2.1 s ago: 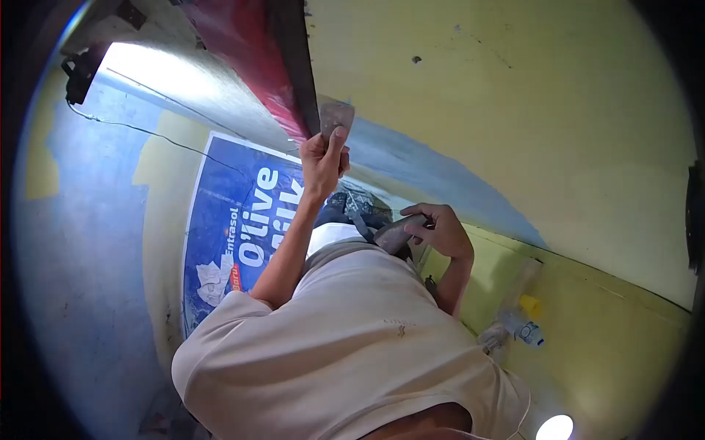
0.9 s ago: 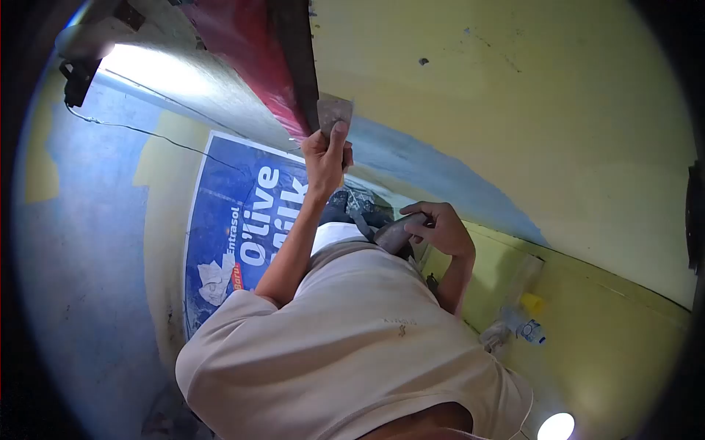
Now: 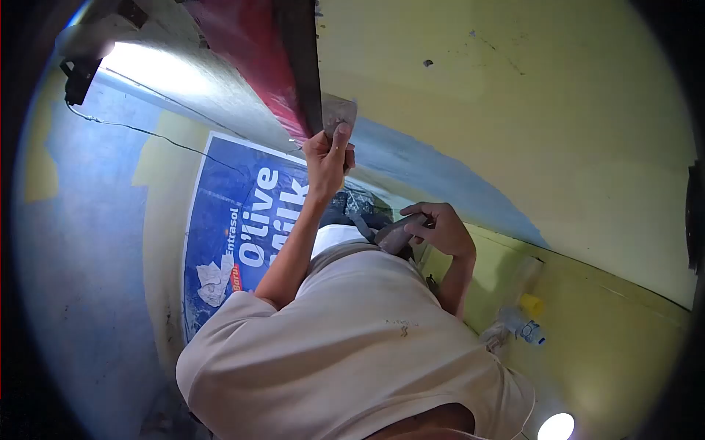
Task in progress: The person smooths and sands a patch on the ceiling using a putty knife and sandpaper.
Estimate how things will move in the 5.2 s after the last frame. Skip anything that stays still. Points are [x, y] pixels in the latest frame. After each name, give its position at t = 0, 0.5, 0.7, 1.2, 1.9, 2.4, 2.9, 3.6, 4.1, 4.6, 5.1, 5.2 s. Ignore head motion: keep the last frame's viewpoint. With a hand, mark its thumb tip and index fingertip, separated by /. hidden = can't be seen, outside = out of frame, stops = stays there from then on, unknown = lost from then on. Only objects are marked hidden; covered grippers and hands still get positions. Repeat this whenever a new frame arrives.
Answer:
metal putty knife with yellow handle: [338, 120] [332, 115] [337, 120] [336, 115] [336, 116] [337, 117] [337, 117] [331, 111] [328, 116] [330, 114] [328, 108] [328, 104]
left hand: [343, 124]/[347, 149] [340, 120]/[344, 144] [343, 125]/[347, 148] [342, 120]/[344, 142] [343, 120]/[343, 144] [342, 122]/[345, 143] [344, 121]/[347, 143] [335, 117]/[339, 139] [333, 119]/[337, 142] [337, 117]/[339, 142] [334, 112]/[337, 136] [335, 109]/[337, 135]

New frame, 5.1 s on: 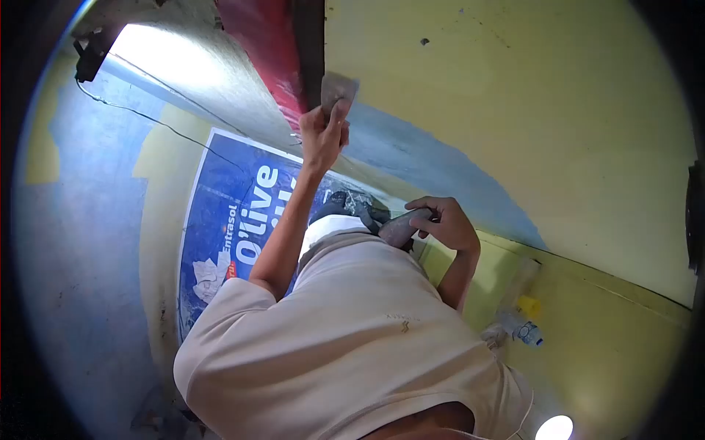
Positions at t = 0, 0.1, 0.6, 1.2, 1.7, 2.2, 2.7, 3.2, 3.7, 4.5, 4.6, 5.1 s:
metal putty knife with yellow handle: [337, 97] [338, 92] [341, 108] [344, 107] [345, 114] [385, 159] [376, 156] [374, 157] [366, 122] [356, 132] [359, 132] [369, 126]
folded gray-brown sandpaper sheet: [402, 228] [402, 227] [403, 226] [403, 226] [403, 219] [357, 208] [345, 211] [331, 206] [310, 197] [306, 197] stops
left hand: [343, 100]/[345, 124] [345, 97]/[345, 123] [348, 107]/[351, 127] [352, 108]/[350, 131] [346, 118]/[351, 139] [381, 159]/[394, 160] [351, 194]/[356, 175] [325, 193]/[335, 184] [303, 183]/[314, 175] [300, 180]/[312, 172] stops
right hand: [413, 222]/[408, 209] [413, 222]/[407, 209] [414, 223]/[408, 208] [415, 223]/[409, 209] [414, 213]/[410, 201] [365, 203]/[368, 191] [359, 193]/[355, 183] [359, 173]/[360, 173] [351, 139]/[348, 143] [342, 146]/[339, 151] [345, 144]/[342, 148] [355, 142]/[352, 148]

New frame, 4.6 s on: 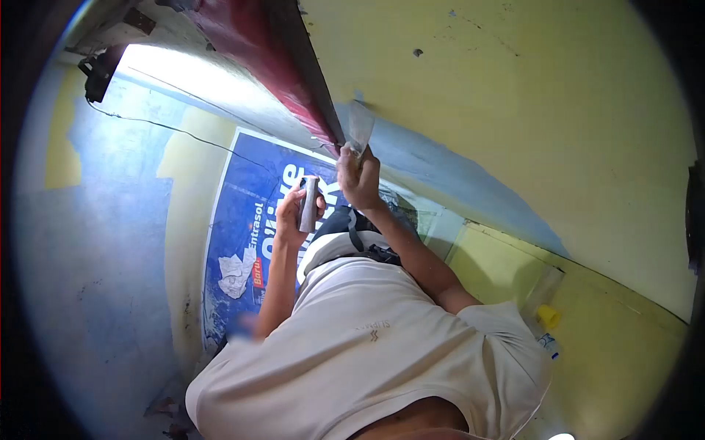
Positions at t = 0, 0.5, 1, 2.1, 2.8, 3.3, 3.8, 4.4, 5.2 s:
metal putty knife with yellow handle: [358, 136] [364, 131] [360, 136] [368, 135] [367, 137] [370, 138] [374, 139] [374, 134] [376, 142]
folded gray-brown sandpaper sheet: [310, 205] [305, 206] [308, 211] [328, 202] [347, 198] [320, 186] [323, 189] [322, 192] [318, 194]
left hand: [301, 188]/[315, 180] [297, 190]/[310, 181] [309, 204]/[315, 187] [327, 207]/[308, 174] [366, 222]/[353, 184] [317, 193]/[323, 185] [316, 189]/[321, 186] stops
right hand: [343, 149]/[342, 153] [349, 148]/[349, 154] [349, 154]/[348, 162] [357, 140]/[355, 166] [355, 145]/[355, 145] [357, 144]/[354, 170] stops

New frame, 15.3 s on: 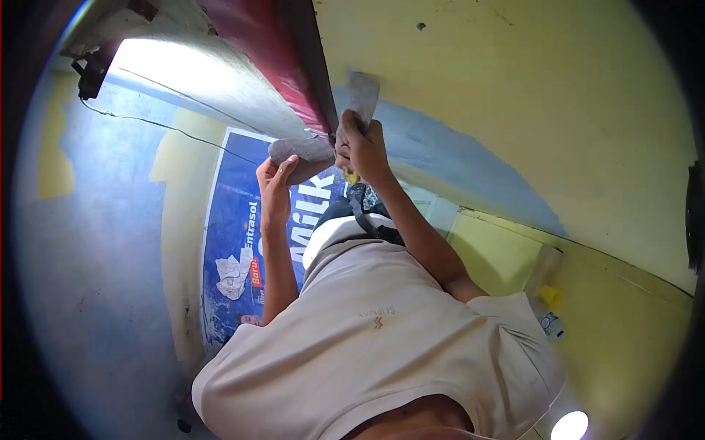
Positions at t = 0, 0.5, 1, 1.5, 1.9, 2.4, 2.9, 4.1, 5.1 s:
metal putty knife with yellow handle: [362, 109] [366, 110] [366, 111] [364, 112] [368, 116] [357, 114] [336, 108] [377, 158] [316, 120]
folded gray-brown sandpaper sheet: [303, 157] [301, 159] [302, 158] [303, 155] [302, 157] [304, 153] [301, 155] [320, 127] [401, 98]
left hand: [291, 154]/[296, 149] [290, 158]/[294, 153] [290, 157]/[295, 151] [294, 156]/[297, 150] [292, 154]/[296, 149] [296, 151]/[298, 148] [300, 157]/[305, 151] [356, 189]/[361, 162] [319, 126]/[325, 132]
right hand: [342, 110]/[352, 142] [343, 111]/[354, 144] [345, 111]/[354, 143] [346, 115]/[355, 146] [349, 118]/[358, 152] [339, 118]/[347, 148] [321, 114]/[332, 147] [333, 171]/[338, 146] [434, 159]/[410, 124]

